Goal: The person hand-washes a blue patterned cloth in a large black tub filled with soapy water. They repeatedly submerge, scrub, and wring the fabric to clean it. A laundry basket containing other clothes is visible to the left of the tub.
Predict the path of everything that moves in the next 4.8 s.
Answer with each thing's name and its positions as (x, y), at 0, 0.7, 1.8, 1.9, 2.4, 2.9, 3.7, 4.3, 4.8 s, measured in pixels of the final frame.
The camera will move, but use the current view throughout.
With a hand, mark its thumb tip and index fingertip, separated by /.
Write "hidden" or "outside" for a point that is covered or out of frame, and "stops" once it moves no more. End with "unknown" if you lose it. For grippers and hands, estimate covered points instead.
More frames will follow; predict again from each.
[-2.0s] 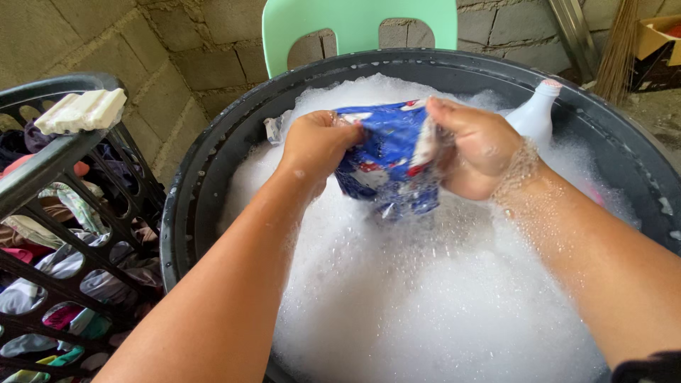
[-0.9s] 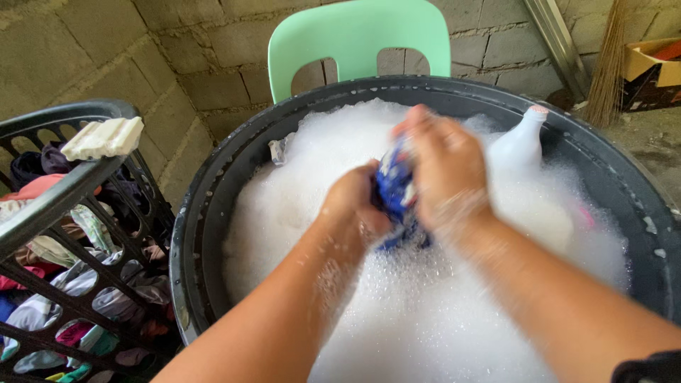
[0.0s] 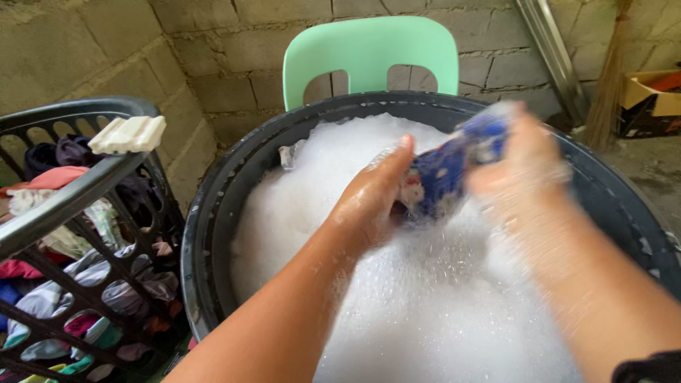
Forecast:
blue patterned cloth: (445, 170) (407, 226) (402, 202) (390, 209) (436, 186) (410, 197) (430, 206) (419, 227) (401, 191)
left hand: (400, 143)/(426, 165) (382, 177)/(378, 168) (402, 135)/(415, 149) (403, 163)/(395, 155) (341, 166)/(344, 169) (373, 126)/(409, 143) (432, 147)/(428, 192) (413, 157)/(440, 181) (401, 150)/(408, 169)
right hand: (501, 97)/(497, 105) (396, 209)/(399, 222) (423, 158)/(409, 181) (425, 161)/(412, 177) (530, 100)/(500, 127) (450, 130)/(427, 145) (513, 99)/(495, 108) (432, 142)/(441, 167) (419, 176)/(420, 197)

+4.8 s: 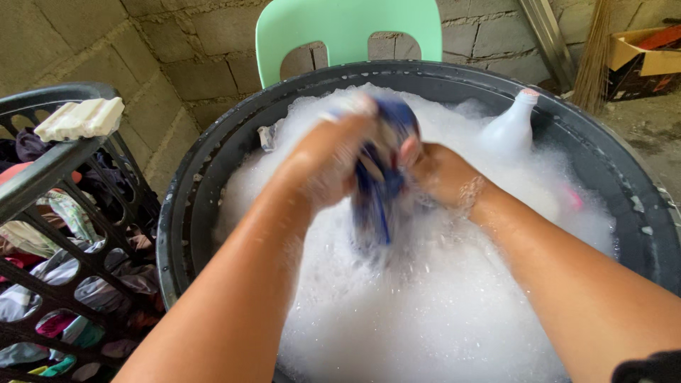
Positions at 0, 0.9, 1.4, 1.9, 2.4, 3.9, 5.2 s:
blue patterned cloth: (381, 165) (412, 192) (384, 217) (405, 177) (390, 211) (432, 165) (378, 163)
left hand: (376, 120)/(386, 140) (395, 130)/(395, 154) (388, 125)/(411, 147) (371, 89)/(400, 115) (389, 136)/(414, 155) (426, 137)/(424, 163) (372, 138)/(389, 145)
right hand: (398, 148)/(402, 170) (415, 123)/(409, 128) (387, 131)/(394, 149) (440, 104)/(396, 118) (402, 110)/(410, 123) (472, 67)/(456, 85) (388, 136)/(383, 119)

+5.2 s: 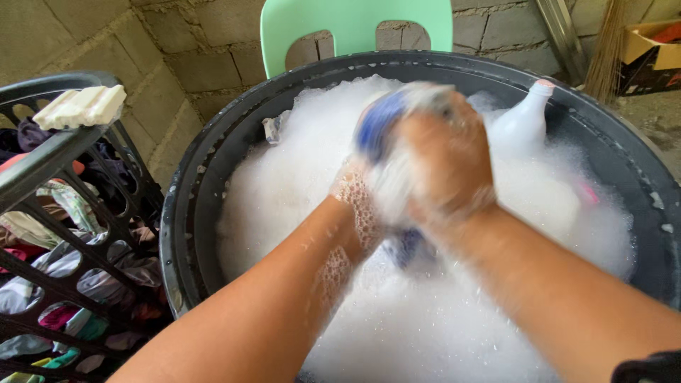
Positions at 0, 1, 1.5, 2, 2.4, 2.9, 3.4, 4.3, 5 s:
blue patterned cloth: (388, 154) (355, 181) (422, 142) (403, 232) (402, 186) (428, 153) (435, 146) (450, 189) (378, 156)
left hand: (381, 129)/(399, 136) (380, 113)/(414, 117) (395, 101)/(406, 114) (392, 120)/(424, 136) (386, 86)/(408, 125) (421, 140)/(415, 130) (427, 127)/(424, 137) (469, 222)/(445, 226) (394, 118)/(416, 133)
right hand: (400, 125)/(395, 108) (381, 105)/(382, 120) (433, 111)/(417, 130) (388, 109)/(400, 121) (428, 116)/(428, 129) (448, 77)/(429, 82) (470, 58)/(448, 88) (444, 68)/(434, 93) (381, 111)/(384, 126)

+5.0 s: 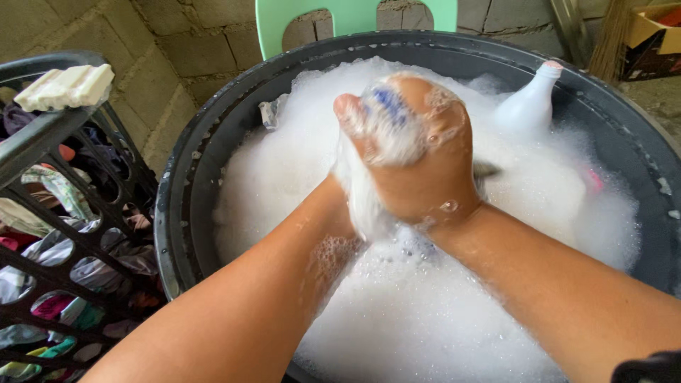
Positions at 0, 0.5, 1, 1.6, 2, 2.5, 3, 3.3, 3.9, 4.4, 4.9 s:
blue patterned cloth: (381, 138) (358, 171) (386, 157) (396, 187) (354, 177) (402, 105) (374, 150) (401, 172) (403, 149) (395, 164) (425, 140)
left hand: (397, 98)/(419, 115) (408, 106)/(426, 130) (323, 36)/(379, 117) (389, 99)/(415, 133) (381, 104)/(399, 129) (375, 56)/(368, 42) (398, 104)/(423, 106) (399, 115)/(422, 130) (393, 68)/(411, 112) (402, 99)/(439, 108) (412, 65)/(407, 108)
right hand: (386, 88)/(389, 105) (354, 115)/(378, 130) (411, 205)/(405, 172) (405, 119)/(404, 139) (352, 158)/(368, 166) (411, 130)/(403, 141) (349, 116)/(376, 134) (370, 108)/(397, 136) (422, 73)/(420, 86) (371, 105)/(402, 129) (472, 62)/(449, 74)

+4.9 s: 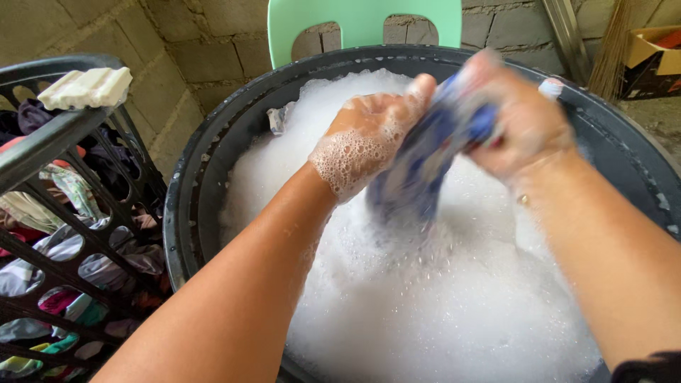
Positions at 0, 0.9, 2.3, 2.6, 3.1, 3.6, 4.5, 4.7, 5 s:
blue patterned cloth: (428, 149) (427, 170) (400, 131) (426, 184) (453, 126) (407, 201) (389, 155) (404, 202) (407, 181)
left hand: (416, 78)/(410, 118) (474, 230)/(439, 231) (387, 119)/(412, 120) (426, 123)/(442, 137) (398, 82)/(431, 128) (409, 103)/(435, 123) (381, 78)/(410, 111) (409, 92)/(422, 125) (387, 85)/(395, 114)
right hand: (473, 75)/(451, 87) (415, 101)/(428, 121) (400, 90)/(403, 102) (407, 92)/(428, 115) (508, 50)/(486, 66) (398, 116)/(407, 129) (390, 102)/(388, 104) (380, 129)/(389, 136) (421, 169)/(420, 146)

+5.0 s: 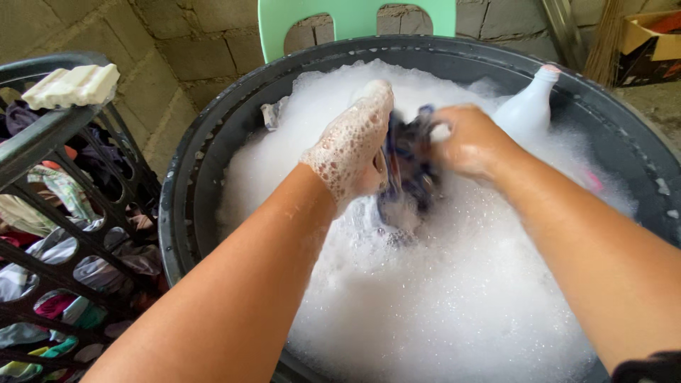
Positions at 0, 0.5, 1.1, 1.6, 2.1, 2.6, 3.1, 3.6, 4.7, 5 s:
blue patterned cloth: (406, 170) (395, 124) (395, 125) (372, 164) (407, 160) (400, 171) (404, 187) (392, 205) (401, 192) (434, 170)
left hand: (384, 71)/(393, 101) (354, 80)/(394, 99) (378, 48)/(393, 61) (394, 86)/(416, 101) (398, 70)/(410, 109) (385, 105)/(421, 116) (417, 88)/(426, 115) (411, 94)/(443, 117) (421, 101)/(430, 125) (462, 221)/(450, 227)
right hand: (420, 158)/(419, 135) (408, 81)/(407, 84) (422, 116)/(413, 123) (367, 106)/(388, 138) (408, 114)/(395, 135) (415, 84)/(417, 90) (404, 104)/(407, 125) (407, 85)/(402, 84) (400, 111)/(402, 128) (423, 80)/(426, 98)

